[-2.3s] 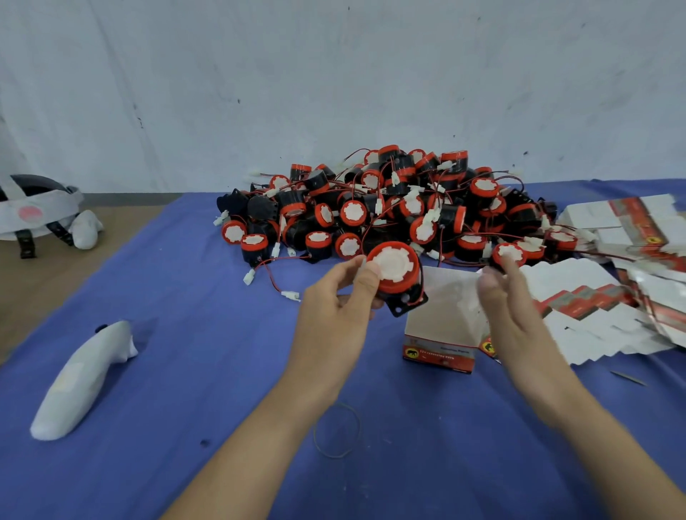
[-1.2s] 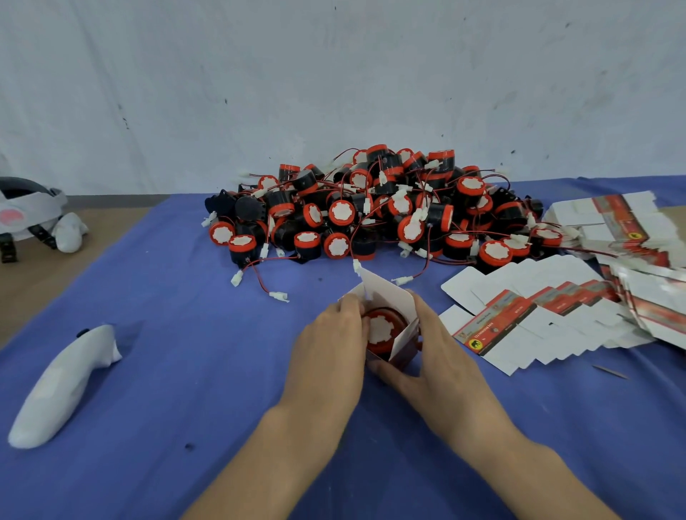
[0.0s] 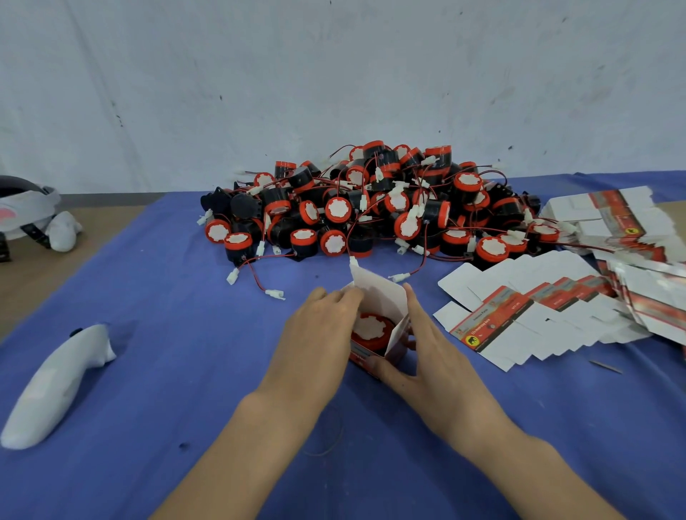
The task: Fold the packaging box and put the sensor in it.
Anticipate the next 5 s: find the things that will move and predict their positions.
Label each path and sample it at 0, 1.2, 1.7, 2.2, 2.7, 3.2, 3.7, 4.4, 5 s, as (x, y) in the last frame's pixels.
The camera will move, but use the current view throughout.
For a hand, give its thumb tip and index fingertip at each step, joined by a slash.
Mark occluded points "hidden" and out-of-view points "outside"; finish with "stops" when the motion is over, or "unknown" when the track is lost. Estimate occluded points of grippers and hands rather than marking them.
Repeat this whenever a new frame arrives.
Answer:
red and white packaging box: (381, 324) (378, 336) (378, 341) (378, 344) stops
left hand: (343, 315)/(365, 298) (328, 303)/(342, 293) (353, 314)/(362, 316) (350, 317)/(362, 308) (348, 319)/(368, 326) (368, 346)/(372, 329) (367, 332)/(365, 335) (366, 353)/(362, 336) (360, 354)/(365, 347)
right hand: (368, 356)/(415, 286) (402, 347)/(421, 278) (409, 319)/(403, 328) (400, 322)/(408, 304) (393, 332)/(380, 317) (389, 346)/(371, 341) (388, 340)/(371, 330) (396, 363)/(375, 325) (398, 365)/(371, 331)

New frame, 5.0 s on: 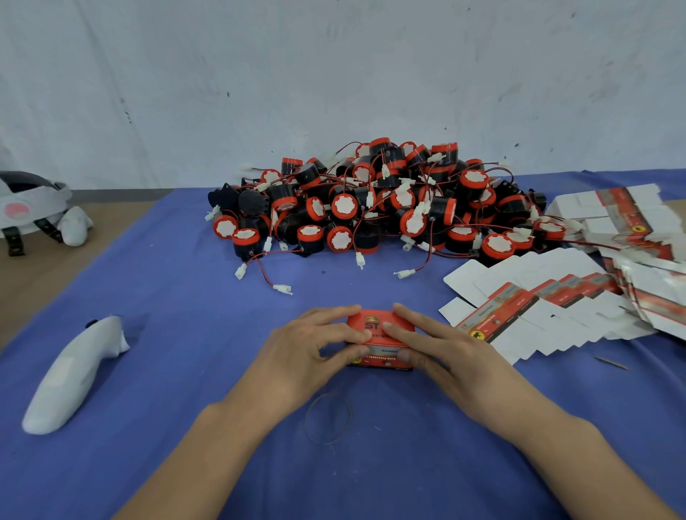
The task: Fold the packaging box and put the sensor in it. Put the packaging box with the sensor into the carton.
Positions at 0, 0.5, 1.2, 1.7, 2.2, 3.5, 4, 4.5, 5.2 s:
red and white packaging box: (381, 340) (392, 323) (377, 327) (613, 384) hidden hidden hidden hidden hidden
red and white packaging box: (496, 312) (496, 312) (496, 312) hidden hidden (399, 364) (402, 321) (400, 305) (395, 306)
left hand: (368, 346)/(372, 340) (390, 307)/(395, 305) (337, 286)/(373, 302) (583, 326)/(601, 340) unknown
right hand: (405, 358)/(379, 325) (412, 294)/(386, 308) (409, 294)/(378, 311) outside/(672, 329) outside (411, 366)/(394, 369) (432, 305)/(456, 252) (426, 281)/(485, 239) (413, 310)/(400, 257)

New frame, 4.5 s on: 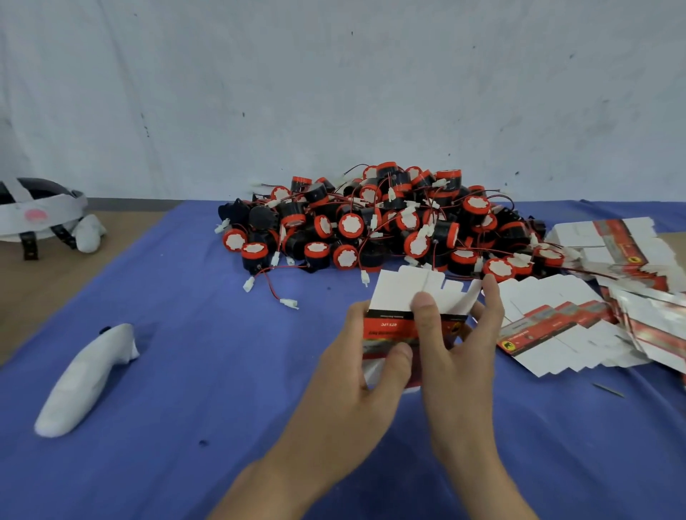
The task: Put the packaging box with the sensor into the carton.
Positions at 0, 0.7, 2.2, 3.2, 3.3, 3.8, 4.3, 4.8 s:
red and white packaging box: (405, 325) (393, 326) (370, 363) (378, 370) (381, 370) (367, 372) (376, 357) (327, 330)
left hand: (407, 342)/(417, 314) (410, 340)/(386, 275) (380, 338)/(363, 266) (338, 297)/(378, 296) (364, 312)/(393, 316) (382, 346)/(376, 320) (352, 315)/(392, 328) (360, 385)/(362, 379)
right hand: (433, 303)/(488, 266) (422, 331)/(408, 280) (408, 335)/(386, 336) (399, 350)/(383, 321) (398, 355)/(383, 322) (356, 377)/(373, 302) (391, 353)/(392, 282) (364, 359)/(360, 312)

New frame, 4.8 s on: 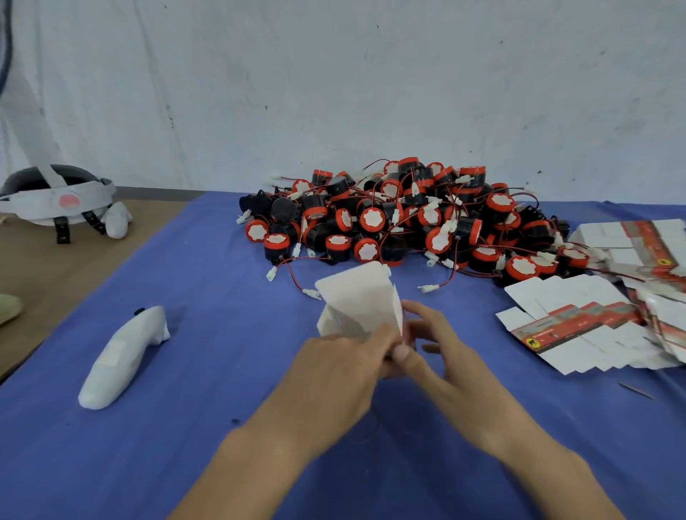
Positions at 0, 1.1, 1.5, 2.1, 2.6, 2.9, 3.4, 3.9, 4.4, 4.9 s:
red and white packaging box: (364, 316) (431, 331) (434, 326) (434, 326) (434, 326) (434, 326) (434, 326) (434, 326) (434, 326) (421, 341)
red and black sensor: (277, 247) (277, 247) (293, 269) (282, 305) (341, 383) (423, 300) (488, 264) (490, 265) (412, 276) (414, 308)
left hand: (388, 374)/(394, 366) (310, 302)/(304, 297) (234, 215)/(234, 201) (273, 144)/(278, 143) (356, 168)/(367, 169) (323, 217)/(321, 216) (455, 289)/(489, 272) (457, 257)/(468, 269) (395, 260)/(386, 260) (402, 287)/(391, 288)
right hand: (400, 346)/(392, 302) (446, 349)/(458, 289) (491, 305)/(496, 261) (384, 335)/(388, 266) (346, 366)/(337, 322) (476, 288)/(425, 274) (468, 288)/(528, 249) (488, 288)/(520, 238) (531, 278)/(532, 238) (401, 362)/(425, 301)

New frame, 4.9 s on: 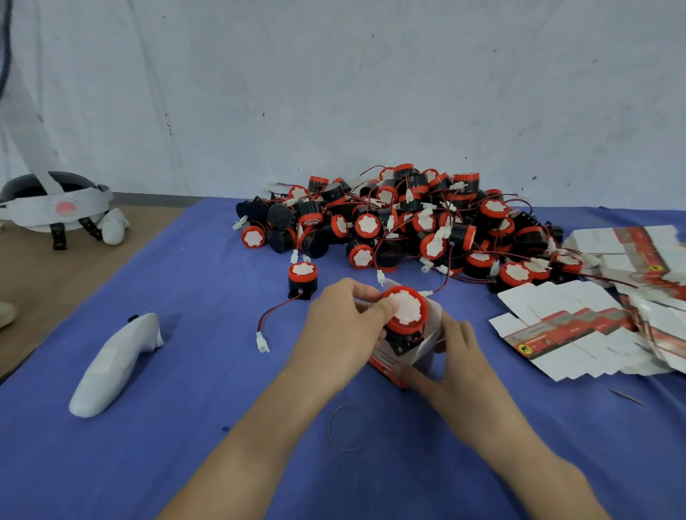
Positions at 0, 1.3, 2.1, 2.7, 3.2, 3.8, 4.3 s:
red and white packaging box: (409, 348) (415, 347) (414, 346) (416, 346) (396, 360) (393, 370) (398, 373)
red and black sensor: (405, 315) (408, 348) (406, 349) (413, 345) (390, 355) hidden hidden
left hand: (393, 295)/(381, 295) (396, 353)/(385, 353) (354, 366)/(398, 338) (378, 359)/(403, 320) (357, 326)/(363, 328) (345, 335)/(378, 342) (387, 378)/(391, 344)
right hand: (392, 369)/(417, 308) (418, 347)/(419, 327) (417, 346)/(419, 325) (416, 345)/(419, 326) (429, 316)/(394, 315) (423, 350)/(398, 343) (404, 374)/(389, 349)

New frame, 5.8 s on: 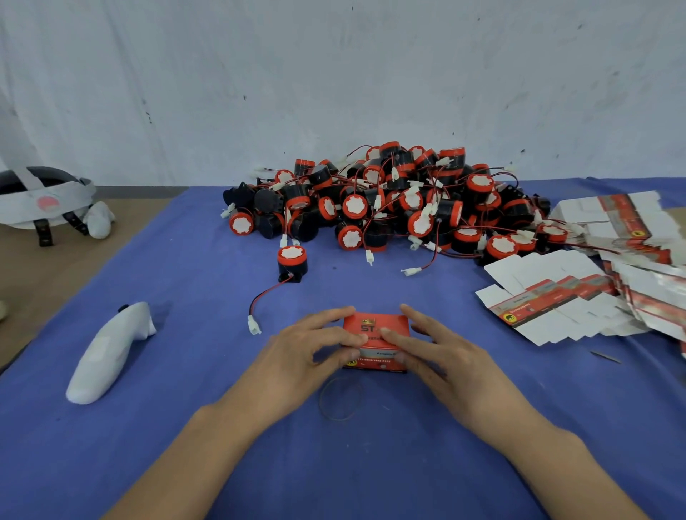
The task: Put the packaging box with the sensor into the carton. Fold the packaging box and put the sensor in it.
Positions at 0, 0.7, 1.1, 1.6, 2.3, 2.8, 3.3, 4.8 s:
red and white packaging box: (376, 342) (381, 321) (417, 313) outside hidden hidden hidden hidden
red and white packaging box: (520, 308) (520, 308) (520, 308) (520, 308) (520, 308) (524, 306) (484, 317) (396, 321)
left hand: (359, 351)/(371, 338) (357, 283)/(376, 305) (386, 269)/(429, 288) outside (390, 300)/(389, 276) (342, 321)/(351, 316) (343, 322)/(340, 294) (377, 354)/(379, 312)
right hand: (403, 361)/(377, 329) (402, 295)/(382, 309) (452, 281)/(420, 293) outside (491, 292)/(477, 281) (471, 315)/(480, 281) (501, 318)/(491, 298) (438, 303)/(420, 295)

